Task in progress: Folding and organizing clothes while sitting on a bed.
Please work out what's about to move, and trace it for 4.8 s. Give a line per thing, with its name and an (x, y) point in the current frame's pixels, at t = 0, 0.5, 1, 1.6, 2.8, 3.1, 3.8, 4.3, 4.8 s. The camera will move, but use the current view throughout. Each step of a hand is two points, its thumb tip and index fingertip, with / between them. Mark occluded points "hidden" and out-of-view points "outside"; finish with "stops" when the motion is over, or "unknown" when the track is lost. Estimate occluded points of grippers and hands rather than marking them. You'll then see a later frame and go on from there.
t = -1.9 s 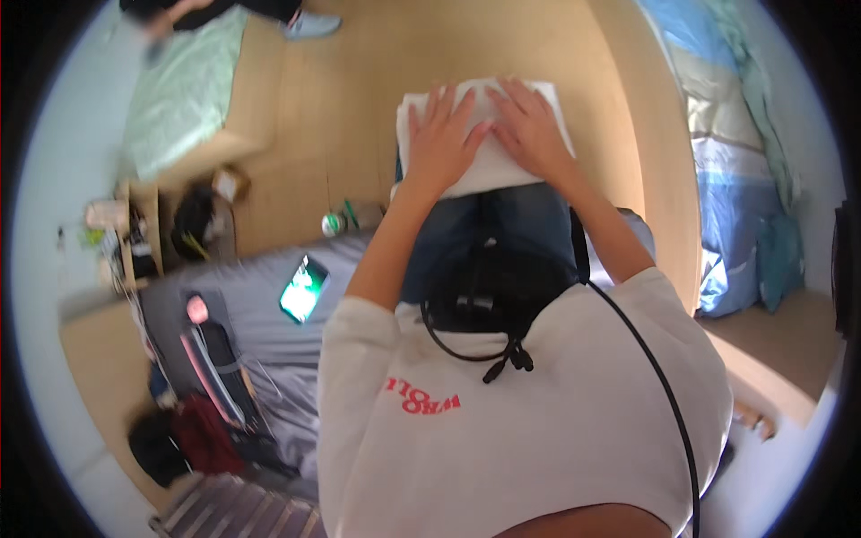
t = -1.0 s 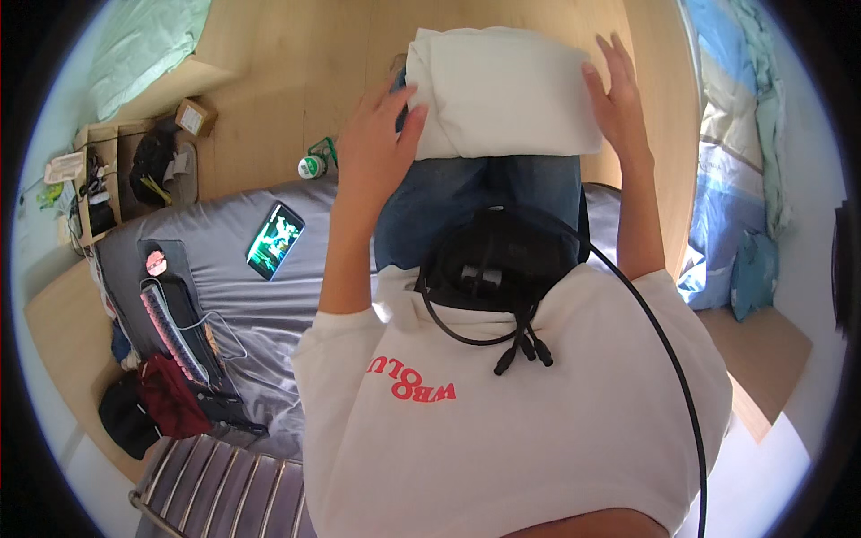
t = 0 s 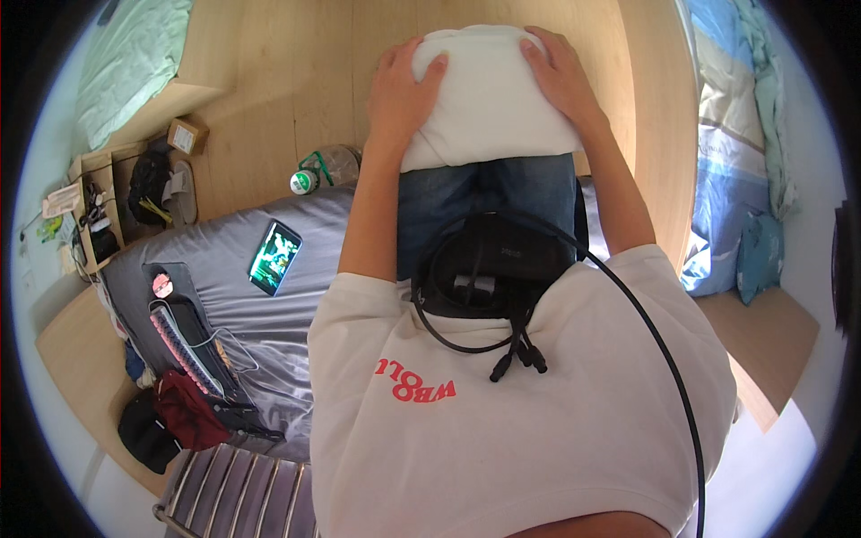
left hand: (442, 60)/(416, 38) (398, 90)/(384, 72) (291, 249)/(265, 253) (482, 85)/(459, 43) (474, 95)/(441, 57) (494, 140)/(469, 88) (461, 144)/(484, 108) (428, 149)/(449, 112) (443, 160)/(428, 162)
right hand: (527, 44)/(530, 28) (527, 43)/(532, 29) (524, 45)/(529, 27) (497, 83)/(495, 43) (526, 92)/(540, 49) (531, 114)/(533, 72) (524, 157)/(502, 103) (557, 143)/(535, 105) (551, 142)/(535, 104)

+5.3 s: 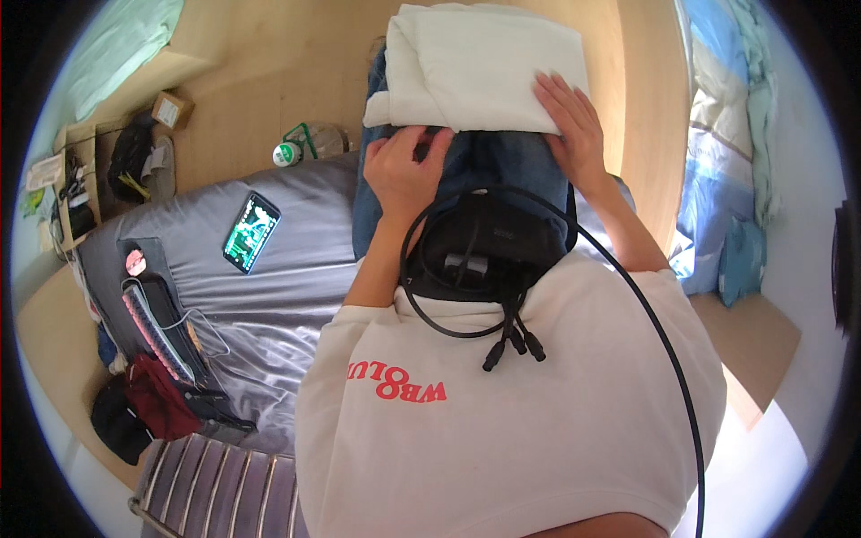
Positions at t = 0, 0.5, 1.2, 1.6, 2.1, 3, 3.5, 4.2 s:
left hand: (448, 139)/(432, 133) (450, 132)/(446, 121) (465, 141)/(452, 134) (466, 138)/(448, 133) (471, 138)/(458, 140) (472, 127)/(456, 128) (463, 106)/(460, 110) (469, 124)/(450, 140)

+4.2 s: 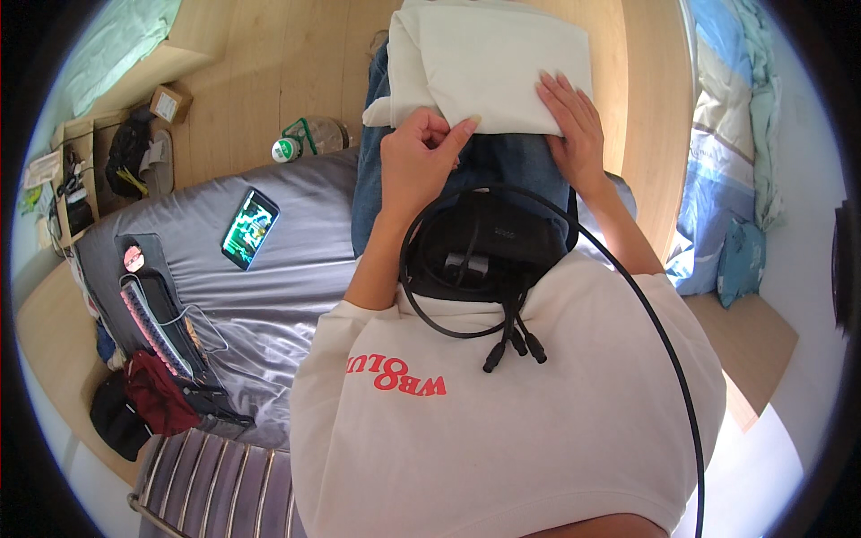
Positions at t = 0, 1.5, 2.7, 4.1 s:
left hand: (472, 123)/(452, 138) (432, 88)/(412, 80) (451, 49)/(420, 33) (389, 46)/(371, 40)
right hand: (548, 123)/(539, 84) (539, 139)/(526, 89) (567, 44)/(561, 46) (575, 33)/(564, 37)

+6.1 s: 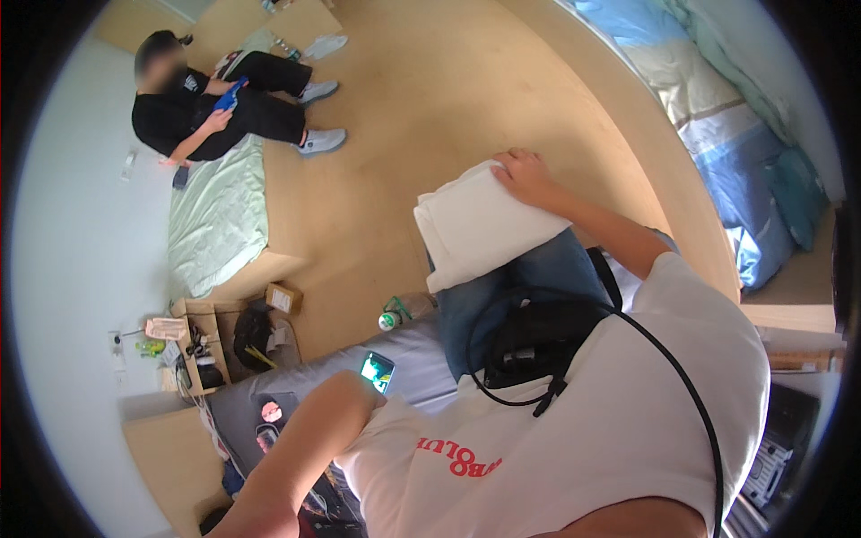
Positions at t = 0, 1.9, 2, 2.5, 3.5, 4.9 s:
right hand: (495, 170)/(496, 159) (468, 208)/(464, 186) (468, 208)/(464, 186) (468, 207)/(464, 185) (476, 201)/(465, 182) (477, 176)/(479, 162)

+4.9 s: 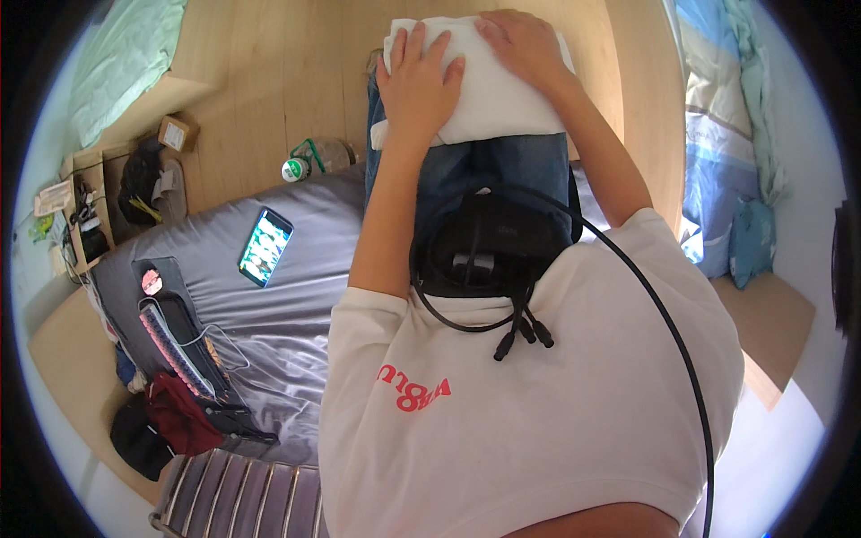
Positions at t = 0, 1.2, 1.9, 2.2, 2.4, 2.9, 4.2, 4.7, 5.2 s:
left hand: (462, 63)/(446, 35) (438, 60)/(407, 30) unknown
right hand: (480, 27)/(486, 14) (537, 15)/(527, 22) stops

